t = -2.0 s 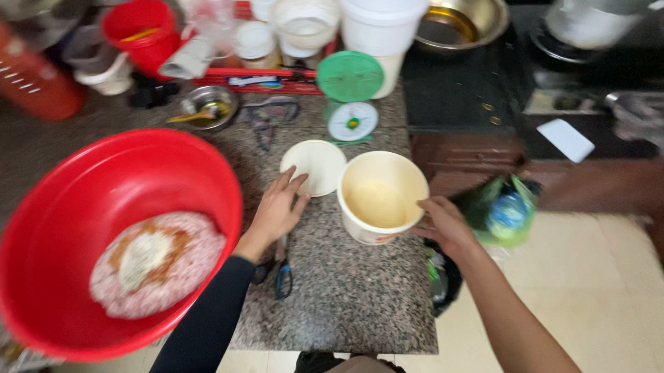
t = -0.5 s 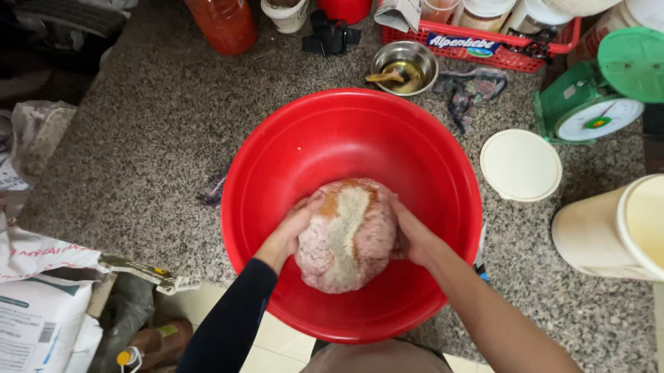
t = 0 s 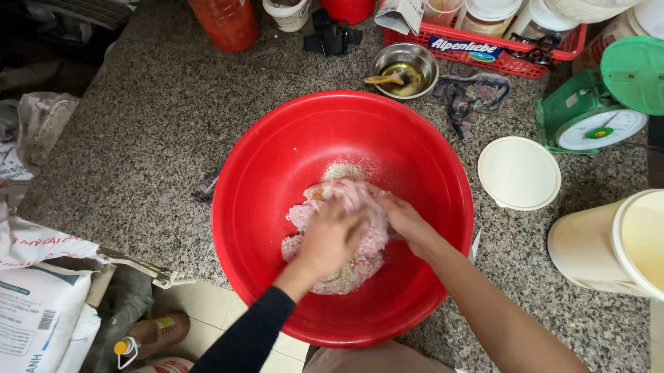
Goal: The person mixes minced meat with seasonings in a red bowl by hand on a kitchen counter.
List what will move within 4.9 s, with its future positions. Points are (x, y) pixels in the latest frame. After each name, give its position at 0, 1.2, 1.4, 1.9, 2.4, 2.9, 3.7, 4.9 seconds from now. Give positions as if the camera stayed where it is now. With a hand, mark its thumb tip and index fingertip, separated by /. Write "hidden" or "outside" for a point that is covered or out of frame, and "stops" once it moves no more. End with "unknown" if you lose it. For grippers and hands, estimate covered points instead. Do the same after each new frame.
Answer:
pink minced meat mixture: (338, 234) (344, 230) (344, 205) (345, 233) (340, 229) (339, 224) (344, 223) (344, 222)
left hand: (365, 230)/(364, 214) (337, 211)/(336, 204) (336, 190)/(334, 170) (305, 212)/(307, 208) (349, 187)/(346, 172) (317, 262)/(338, 230) (344, 202)/(342, 190) (321, 225)/(349, 251)
right hand: (382, 195)/(374, 195) (359, 214)/(356, 210) (362, 204)/(362, 176) (384, 213)/(392, 208) (354, 176)/(368, 172) (365, 244)/(359, 224) (348, 189)/(344, 186) (364, 222)/(355, 241)

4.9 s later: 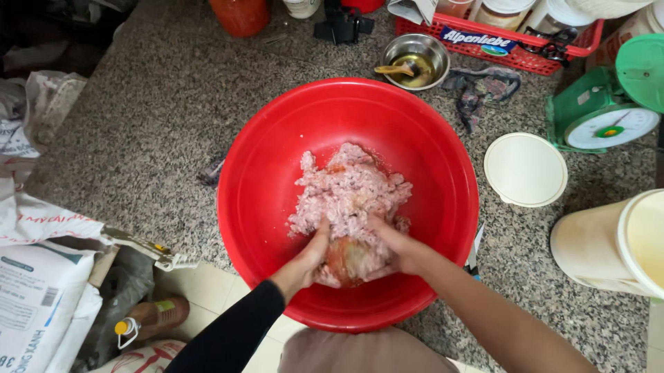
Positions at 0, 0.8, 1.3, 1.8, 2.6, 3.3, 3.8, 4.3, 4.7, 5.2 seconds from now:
pink minced meat mixture: (349, 212) (353, 194) (345, 193) (346, 199) (344, 212) (349, 207) (345, 209) (338, 209) (346, 207) (344, 212)
left hand: (325, 215)/(353, 242) (353, 228)/(363, 195) (341, 199)/(336, 167) (297, 157)/(285, 158) (314, 232)/(334, 225) (327, 161)/(313, 158) (413, 208)/(410, 205) (311, 201)/(325, 184) (303, 186)/(310, 169) (337, 228)/(332, 241)
right hand: (369, 213)/(359, 232) (369, 206)/(360, 179) (373, 240)/(356, 214) (408, 169)/(390, 175) (373, 195)/(371, 184) (394, 197)/(393, 188) (441, 184)/(412, 185) (337, 252)/(332, 221) (373, 215)/(373, 192) (373, 216)/(386, 211)

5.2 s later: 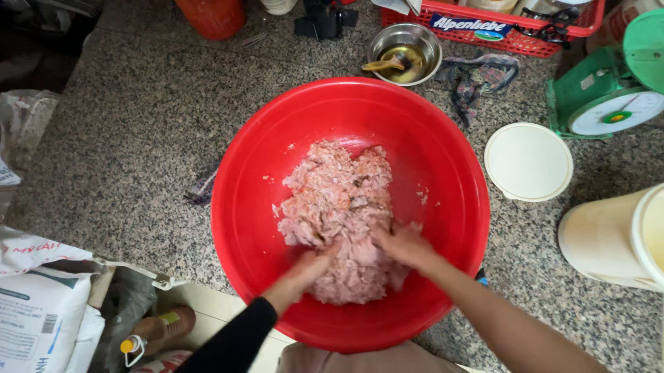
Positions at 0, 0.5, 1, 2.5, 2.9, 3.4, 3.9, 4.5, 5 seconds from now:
pink minced meat mixture: (342, 220) (343, 214) (347, 197) (338, 210) (342, 209) (349, 204) (354, 204) (351, 212) (346, 206)
left hand: (335, 239)/(331, 249) (306, 198)/(346, 203) (348, 213)/(347, 197) (390, 223)/(408, 196) (316, 201)/(338, 178) (335, 213)/(353, 203) (320, 211)/(326, 197) (412, 185)/(412, 167) (357, 189)/(356, 190)
right hand: (372, 222)/(386, 214) (399, 187)/(371, 199) (364, 203)/(358, 173) (403, 173)/(393, 178) (364, 238)/(337, 206) (388, 257)/(375, 239) (408, 183)/(414, 179) (438, 162)/(406, 168) (381, 192)/(386, 178)

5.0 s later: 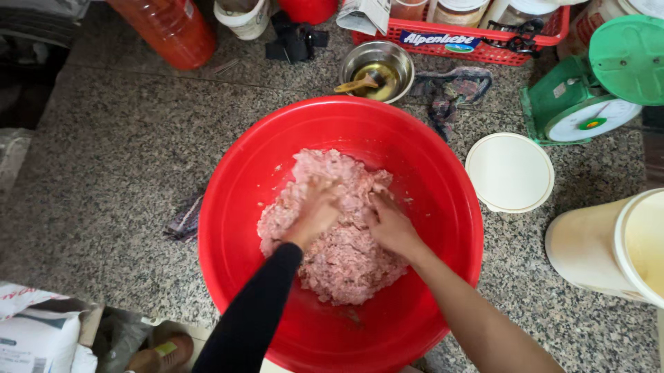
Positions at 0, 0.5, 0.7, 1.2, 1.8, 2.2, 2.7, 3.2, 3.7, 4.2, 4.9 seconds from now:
pink minced meat mixture: (334, 226) (342, 224) (341, 229) (339, 223) (345, 213) (341, 218) (344, 215) (324, 230) (332, 210) (341, 219) (355, 222)
left hand: (344, 208)/(343, 208) (307, 226)/(300, 231) (329, 249)/(332, 252) (307, 216)/(320, 209) (350, 245)/(357, 220) (340, 240)/(344, 229) (335, 147)/(348, 145) (329, 259)/(350, 227) (347, 222)/(347, 188) (352, 237)/(352, 209) (323, 151)/(326, 152)
right hand: (368, 210)/(372, 194) (372, 227)/(392, 209) (362, 240)/(367, 249) (366, 216)/(376, 204) (369, 217)/(364, 193) (391, 230)/(394, 212) (408, 169)/(382, 178) (382, 231)/(378, 209) (349, 235)/(347, 208) (358, 238)/(345, 223) (344, 138)/(347, 151)

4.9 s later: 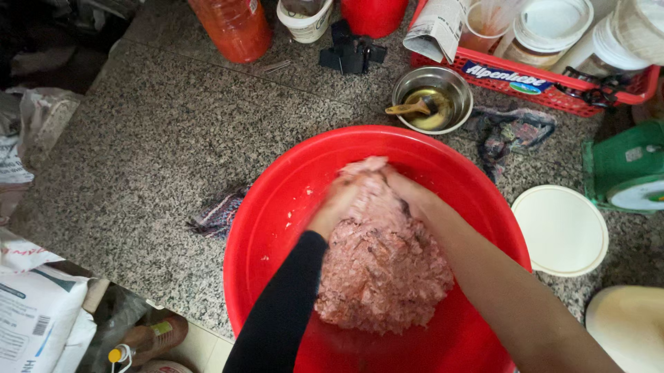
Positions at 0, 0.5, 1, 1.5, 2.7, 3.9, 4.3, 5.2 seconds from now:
pink minced meat mixture: (379, 254) (371, 274) (371, 257) (368, 253) (373, 240) (383, 244) (371, 273) (374, 258)
left hand: (359, 174)/(361, 174) (372, 294)/(376, 258) (373, 259)/(377, 225) (317, 241)/(303, 249) (380, 252)/(377, 214) (368, 172)/(376, 167) (353, 323)/(370, 293) (375, 259)/(377, 233)
right hand: (384, 165)/(383, 177) (403, 275)/(398, 243) (387, 260)/(386, 225) (422, 261)/(434, 248) (379, 259)/(385, 233) (420, 168)/(402, 175) (395, 292)/(396, 263) (377, 264)/(383, 251)

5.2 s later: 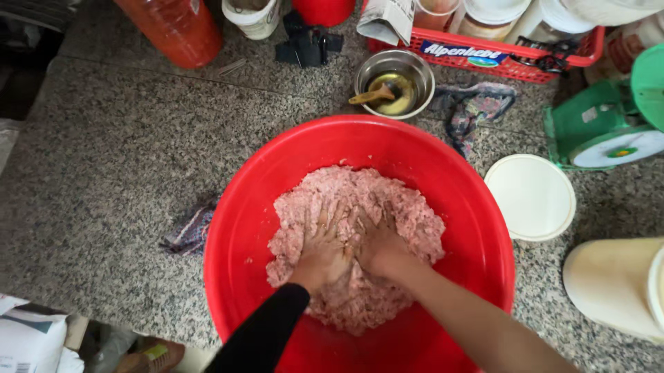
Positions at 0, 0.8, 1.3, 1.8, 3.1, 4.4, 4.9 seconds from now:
pink minced meat mixture: (355, 245) (356, 249) (352, 242) (355, 234) (359, 227) (353, 230) (351, 236)
left hand: (356, 245)/(355, 220) (336, 275)/(338, 281) (323, 233)/(327, 224) (358, 244)/(355, 211) (356, 164)/(360, 157) (358, 231)/(356, 194) (302, 234)/(288, 247)
right hand: (358, 250)/(363, 236) (391, 265)/(382, 280) (390, 223)/(383, 209) (360, 251)/(358, 216) (394, 150)/(376, 159) (358, 234)/(358, 213) (405, 232)/(419, 232)

